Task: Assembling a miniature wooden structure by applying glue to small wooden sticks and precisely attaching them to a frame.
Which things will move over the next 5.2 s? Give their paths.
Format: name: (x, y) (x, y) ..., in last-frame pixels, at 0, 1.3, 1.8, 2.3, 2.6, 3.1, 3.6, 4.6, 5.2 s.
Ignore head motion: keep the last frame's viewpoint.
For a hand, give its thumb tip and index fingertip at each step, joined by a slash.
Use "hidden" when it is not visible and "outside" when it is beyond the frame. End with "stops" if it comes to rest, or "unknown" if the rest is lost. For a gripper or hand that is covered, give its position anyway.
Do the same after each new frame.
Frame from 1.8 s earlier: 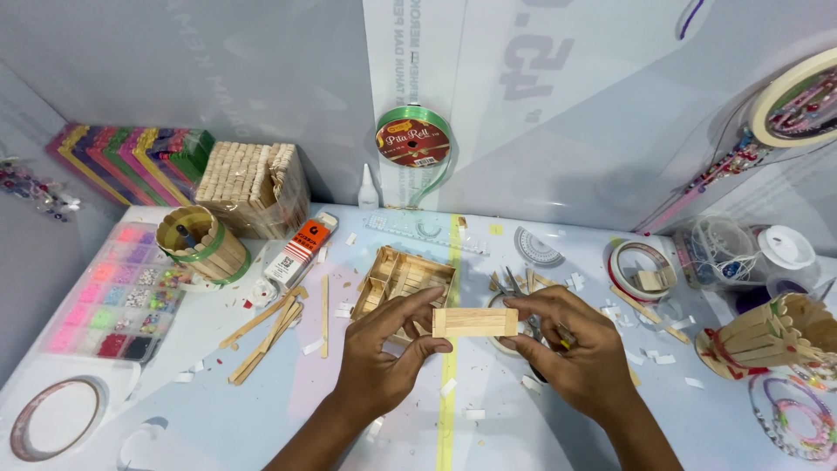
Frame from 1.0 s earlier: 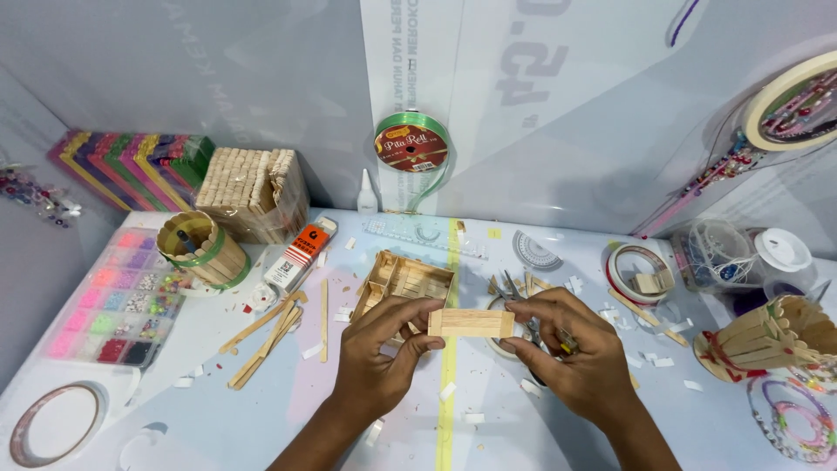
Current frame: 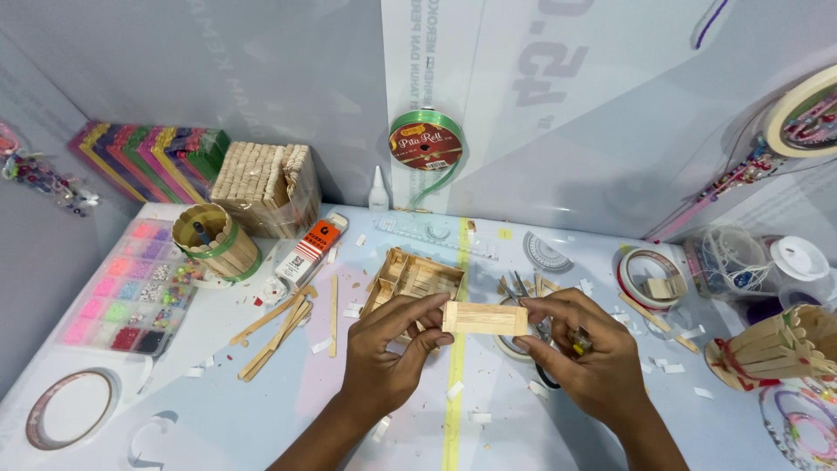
small flat popsicle-stick panel: (485, 319) (480, 336) (475, 337) (473, 340) (477, 341) (473, 340) (466, 333) (461, 369) (456, 373)
yellow-ended utility knife: (574, 343) (565, 345) (562, 364) (559, 370) (561, 363) (561, 364) (559, 376) (537, 359) (527, 350)
left hand: (448, 330)/(445, 295) (451, 334)/(442, 325) (454, 337)/(445, 309) (446, 333)/(448, 330) (453, 339)/(449, 327) (451, 337)/(446, 328) (438, 322)/(442, 313) (474, 355)/(466, 344) (457, 337)/(463, 335)
right hand: (521, 342)/(525, 301) (517, 351)/(510, 347) (514, 353)/(516, 333) (512, 355)/(515, 337) (513, 352)/(514, 331) (511, 353)/(515, 333) (501, 354)/(508, 339) (480, 357)/(482, 351) (507, 351)/(498, 346)

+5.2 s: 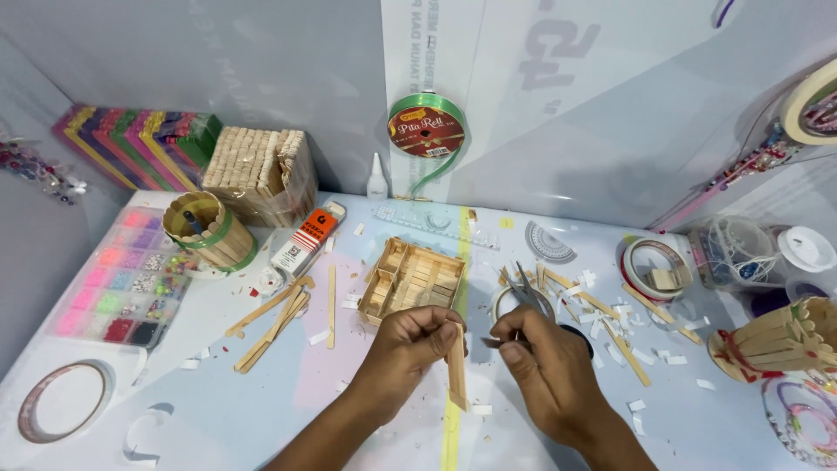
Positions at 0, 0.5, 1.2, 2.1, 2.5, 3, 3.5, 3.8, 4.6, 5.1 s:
small flat popsicle-stick panel: (456, 366) (461, 385) (459, 388) (457, 389) (457, 390) (456, 389) (457, 388) (459, 391) stops
yellow-ended utility knife: (530, 344) (526, 354) (524, 356) (525, 358) (528, 356) (531, 354) (530, 353) (529, 356) (526, 356) (557, 336)
left hand: (458, 330)/(464, 328) (468, 340)/(467, 353) (469, 342)/(464, 362) (467, 344)/(464, 361) (468, 347)/(469, 362) (468, 348)/(470, 364) (468, 347)/(468, 360) (473, 350)/(472, 363) (470, 348)/(471, 362) (470, 356)/(475, 364)
right hand: (510, 345)/(500, 339) (475, 363)/(488, 352) (473, 366)/(488, 357) (472, 370)/(488, 359) (474, 367)/(490, 356) (479, 365)/(494, 354) (475, 363)/(493, 354) (476, 367)/(490, 357) (474, 368)/(489, 357) (508, 338)/(523, 331)

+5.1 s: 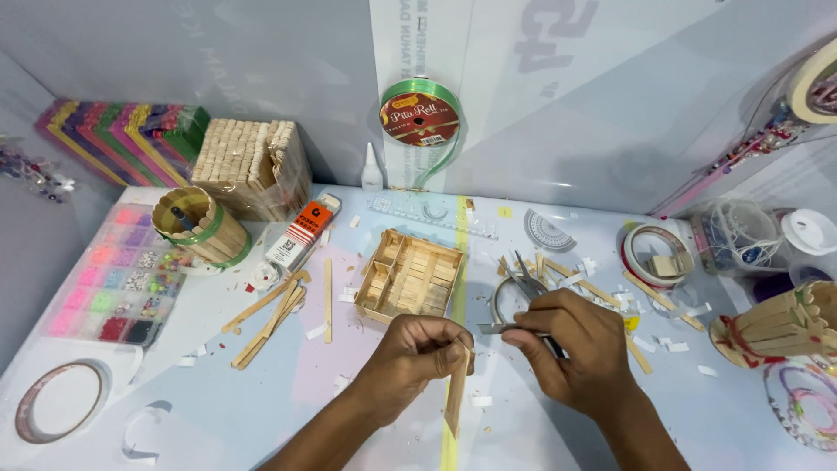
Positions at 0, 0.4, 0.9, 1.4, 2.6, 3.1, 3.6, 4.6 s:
small flat popsicle-stick panel: (458, 387) (456, 385) (456, 387) (458, 340) (469, 306) (481, 301) (471, 317) (428, 270)
yellow-ended utility knife: (556, 327) (525, 348) (543, 331) (517, 347) (562, 323) (564, 322) (549, 321) (534, 310)
left hand: (467, 349)/(473, 356) (467, 342)/(470, 351) (466, 347)/(472, 353) (451, 311)/(452, 306) (444, 308)/(436, 278) (443, 309)/(442, 283) (442, 306)/(441, 310) (399, 275)/(394, 265)
right hand: (506, 330)/(521, 323) (473, 361)/(489, 349) (495, 338)/(511, 326) (461, 357)/(473, 357) (519, 305)/(509, 304) (518, 307)/(517, 304) (501, 319)/(503, 318) (503, 302)/(499, 281)

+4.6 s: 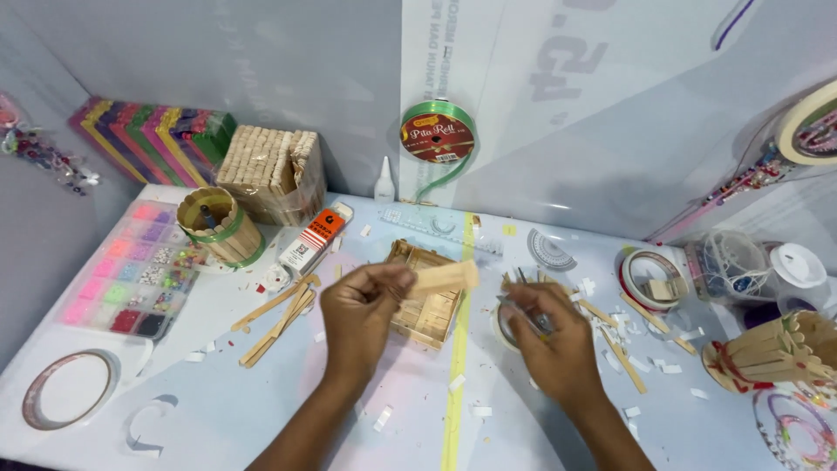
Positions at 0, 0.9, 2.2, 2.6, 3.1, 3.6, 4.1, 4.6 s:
small flat popsicle-stick panel: (439, 279) (507, 312) (511, 308) (530, 300) (480, 322) (478, 326) stops
yellow-ended utility knife: (539, 322) hidden hidden hidden (591, 384) stops
popsicle-stick box frame with compartments: (418, 294) (420, 294) (444, 277) (441, 300) (451, 317) stops
left hand: (412, 282)/(408, 271) (395, 294)/(374, 247) (432, 307)/(415, 262) (431, 302)/(381, 227) (448, 306)/(416, 241) (452, 307)/(421, 246) stops
right hand: (508, 314)/(505, 293) (502, 311)/(512, 334) (512, 313)/(502, 286) (533, 303)/(526, 313) (496, 328)/(489, 327) (485, 336)/(485, 342) stops

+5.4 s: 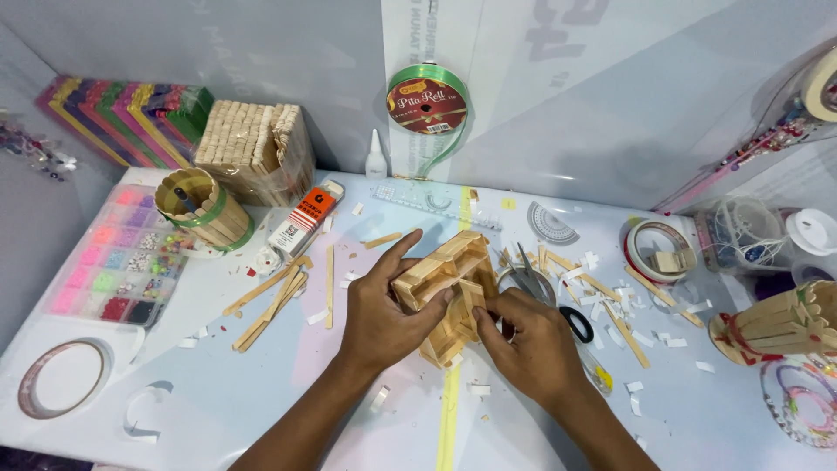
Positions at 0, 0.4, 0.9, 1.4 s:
right hand: (479, 313)/(481, 317) (476, 312)/(485, 321) (475, 307)/(495, 327) (474, 307)/(496, 328)

